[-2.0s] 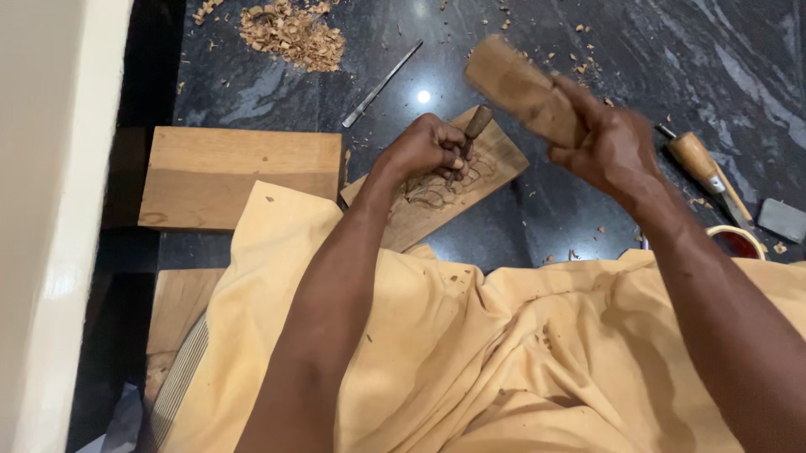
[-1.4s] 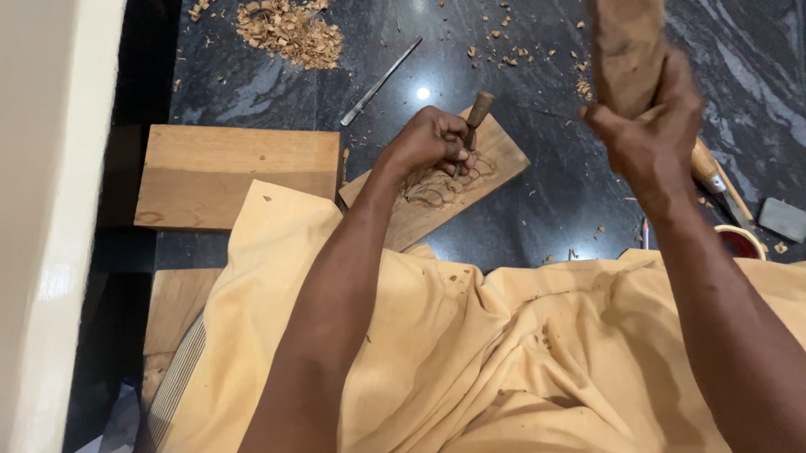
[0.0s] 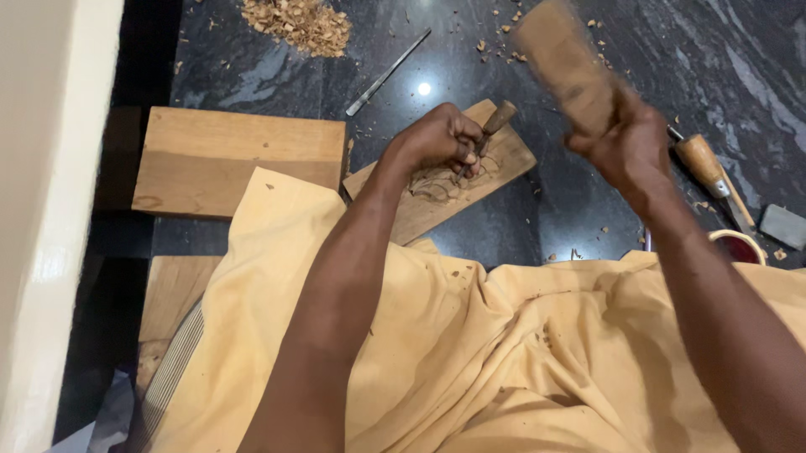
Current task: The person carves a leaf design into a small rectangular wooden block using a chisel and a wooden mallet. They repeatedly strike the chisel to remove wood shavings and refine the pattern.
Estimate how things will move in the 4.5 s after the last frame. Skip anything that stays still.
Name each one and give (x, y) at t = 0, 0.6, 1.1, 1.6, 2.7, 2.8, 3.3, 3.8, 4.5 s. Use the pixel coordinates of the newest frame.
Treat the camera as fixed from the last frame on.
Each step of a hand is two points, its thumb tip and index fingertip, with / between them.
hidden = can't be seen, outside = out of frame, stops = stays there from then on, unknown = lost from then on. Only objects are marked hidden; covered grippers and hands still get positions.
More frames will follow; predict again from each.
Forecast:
small chisel with dark wooden handle: (486, 133) (438, 96) (431, 121) (429, 162) (428, 170) (429, 170) (459, 161) (400, 156) (427, 157)
rough wooden club mallet: (573, 76) (614, 140) (603, 173) (597, 173) (596, 175) (595, 174) (598, 167) (609, 172) (614, 164)
left hand: (473, 160)/(481, 157) (445, 130)/(452, 115) (453, 134)/(452, 127) (454, 165)/(455, 169) (456, 169)/(457, 170) (457, 167)/(457, 169) (469, 169)/(461, 166) (424, 142)/(423, 145) (451, 159)/(453, 162)
right hand: (563, 136)/(597, 70) (589, 201)/(632, 143) (579, 228)/(614, 176) (577, 229)/(611, 180) (575, 232)/(606, 181) (576, 231)/(605, 182) (578, 237)/(657, 156) (584, 236)/(664, 164) (586, 233)/(656, 161)

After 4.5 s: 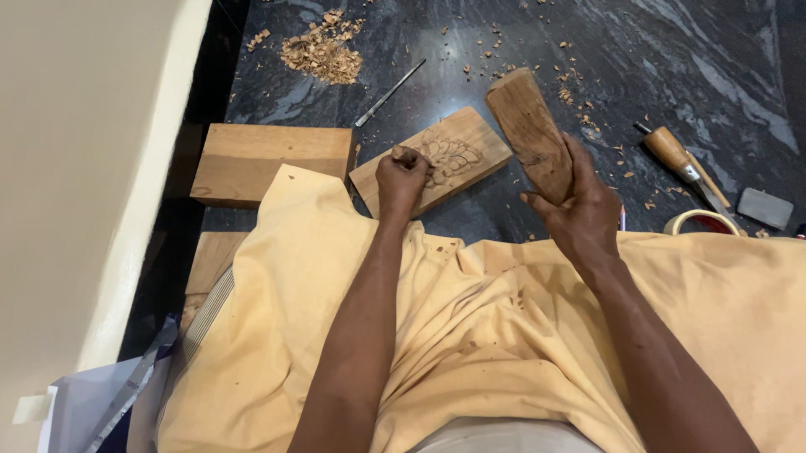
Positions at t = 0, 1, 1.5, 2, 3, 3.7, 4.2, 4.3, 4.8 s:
small chisel with dark wooden handle: (405, 157) (405, 161) (418, 161) (433, 159) hidden (429, 155) (408, 147) (408, 152) (418, 155)
rough wooden club mallet: (534, 140) (668, 125) (786, 113) (514, 95) (461, 145) (544, 86) (535, 109) (541, 102) (520, 107)
left hand: (425, 158)/(427, 161) (427, 157)/(427, 158) (436, 160)/(434, 165) (443, 162)/(438, 164) (452, 157)/(443, 159) (440, 165)/(436, 163) (427, 147)/(427, 145) (426, 158)/(427, 156) (435, 162)/(435, 162)
right hand: (523, 199)/(563, 134) (567, 153)/(677, 77) (656, 177)/(790, 121) (505, 165)/(564, 81) (493, 180)/(485, 120) (514, 150)/(591, 80) (520, 175)/(574, 96) (524, 169)/(580, 92) (510, 174)/(562, 95)

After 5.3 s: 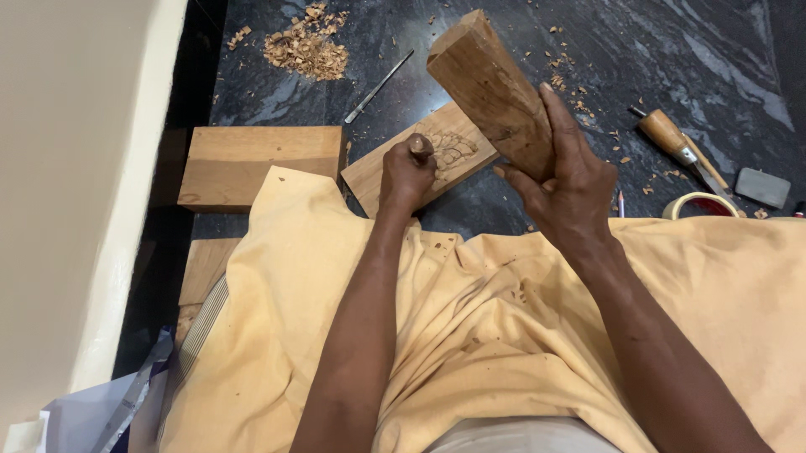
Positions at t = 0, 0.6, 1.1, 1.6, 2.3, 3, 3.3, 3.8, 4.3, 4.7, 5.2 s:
small chisel with dark wooden handle: (419, 148) (397, 146) (407, 151) (426, 161) (407, 143) (423, 141) (436, 142) (409, 141) (425, 146) (409, 146) (410, 141)
rough wooden club mallet: (499, 101) (503, 110) (508, 100) (459, 146) (543, 93) (539, 89) (472, 79) (569, 74) (561, 62) (521, 73) (543, 41)
left hand: (430, 156)/(429, 149) (418, 144)/(418, 138) (429, 159)/(429, 158) (439, 164)/(432, 168) (421, 154)/(422, 142) (434, 154)/(437, 154) (447, 158)/(446, 154) (423, 154)/(430, 150) (431, 162)/(438, 158) (425, 158)/(430, 155) (424, 159)/(434, 154)
right hand: (495, 170)/(545, 87) (507, 174)/(547, 96) (510, 168)/(557, 84) (488, 189)/(488, 127) (533, 163)/(588, 84) (528, 156)/(584, 76) (491, 136)/(498, 61) (540, 144)/(600, 71) (515, 122)/(582, 37) (504, 138)/(548, 58) (493, 85)/(543, 15)

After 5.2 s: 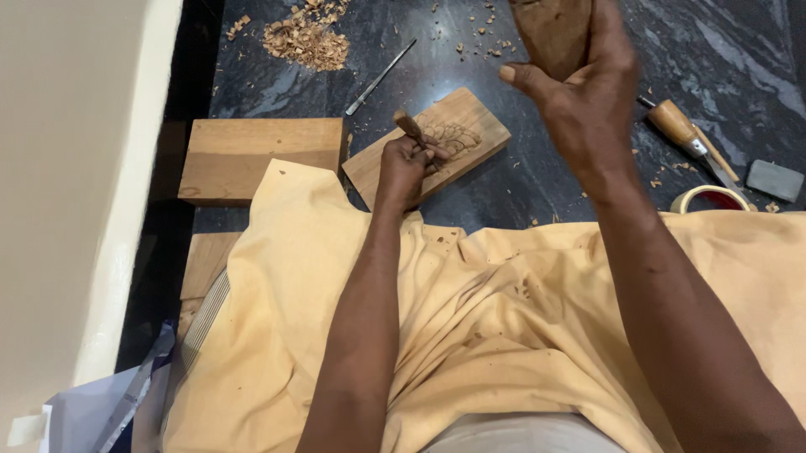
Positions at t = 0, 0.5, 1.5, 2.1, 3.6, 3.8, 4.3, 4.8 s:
small chisel with dark wooden handle: (414, 132) (420, 134) (423, 133) (424, 134) (395, 121) (430, 112) (461, 129) (459, 138)
rough wooden club mallet: (555, 25) (513, 34) (516, 32) (491, 111) (526, 159) (527, 160) (532, 173) (559, 155)
left hand: (429, 151)/(438, 145) (430, 151)/(438, 145) (432, 151)/(442, 146) (431, 159)/(438, 155) (412, 134)/(415, 134) (430, 135)/(439, 130) (445, 153)/(452, 154) (441, 160)/(449, 164)
right hand: (501, 74)/outside (479, 81)/outside (491, 96)/outside (529, 158)/(524, 91) (511, 201)/(528, 182) (512, 203)/(528, 180) (522, 214)/(531, 208) (529, 209)/(546, 196)

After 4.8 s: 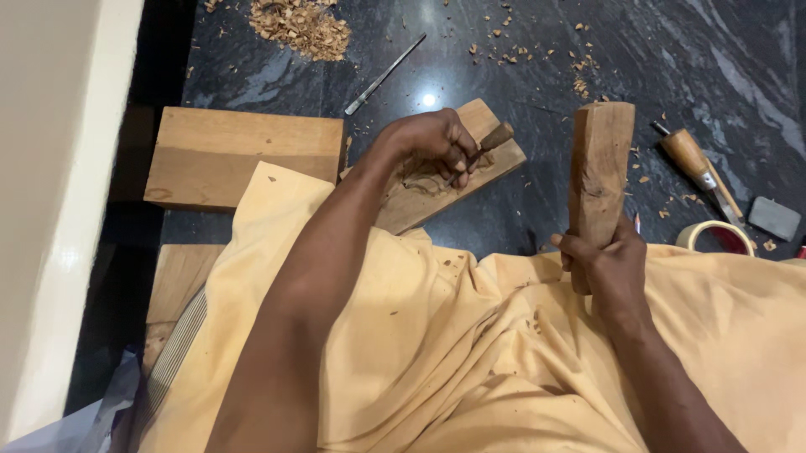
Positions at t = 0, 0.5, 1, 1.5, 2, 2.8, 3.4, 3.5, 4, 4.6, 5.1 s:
small chisel with dark wooden handle: (484, 147) (483, 150) (481, 145) (460, 96) (452, 117) (510, 157) stops
rough wooden club mallet: (598, 182) (582, 169) (579, 172) (587, 184) (582, 199) (568, 189) (593, 177) (604, 168) (619, 159) (573, 158) (578, 150)
left hand: (461, 170)/(470, 174) (460, 171)/(469, 175) (460, 168)/(469, 170) (456, 122)/(469, 114) (480, 122)/(468, 94) (519, 166)/(518, 142) (512, 162)/(513, 138) (512, 162)/(512, 136) (511, 161)/(512, 141) (512, 163)/(517, 145) (514, 159)/(520, 148)
right hand: (558, 238)/(577, 225) (542, 224)/(578, 193) (541, 226)/(575, 201) (549, 224)/(563, 215) (551, 227)/(559, 228) (544, 222)/(553, 226) (555, 224)/(575, 214) (559, 221)/(595, 205) (567, 213)/(611, 195) (560, 216)/(607, 152) (564, 212)/(607, 148)

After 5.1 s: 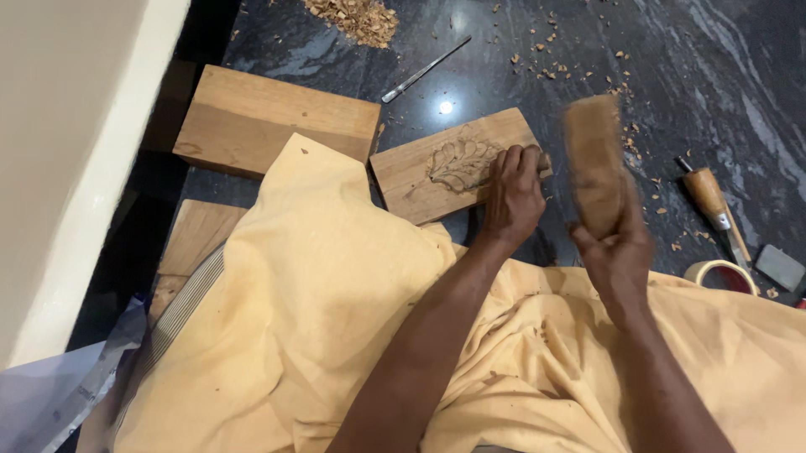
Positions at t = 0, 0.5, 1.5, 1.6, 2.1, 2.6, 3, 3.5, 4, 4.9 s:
small chisel with dark wooden handle: (529, 164) (545, 170) (531, 160) (530, 161) (530, 159) (524, 156) stops
rough wooden club mallet: (596, 171) (630, 176) (636, 167) (644, 166) (607, 168) (577, 171) (620, 168) (621, 165) (590, 166) (621, 170)
left hand: (535, 170)/(543, 161) (550, 176)/(561, 159) (535, 164)/(539, 146) (535, 165)/(540, 147) (533, 165)/(538, 152) (530, 163)/(534, 147) (536, 163)/(543, 149) (529, 163)/(534, 140) (522, 164)/(532, 148) (529, 159)/(533, 136)
right hand: (574, 227)/(624, 173) (582, 224)/(623, 188) (581, 221)/(638, 173) (586, 215)/(643, 173) (574, 221)/(609, 181) (566, 231)/(606, 172) (578, 224)/(625, 176) (575, 218)/(629, 170) (568, 225)/(614, 168) (577, 220)/(616, 180)

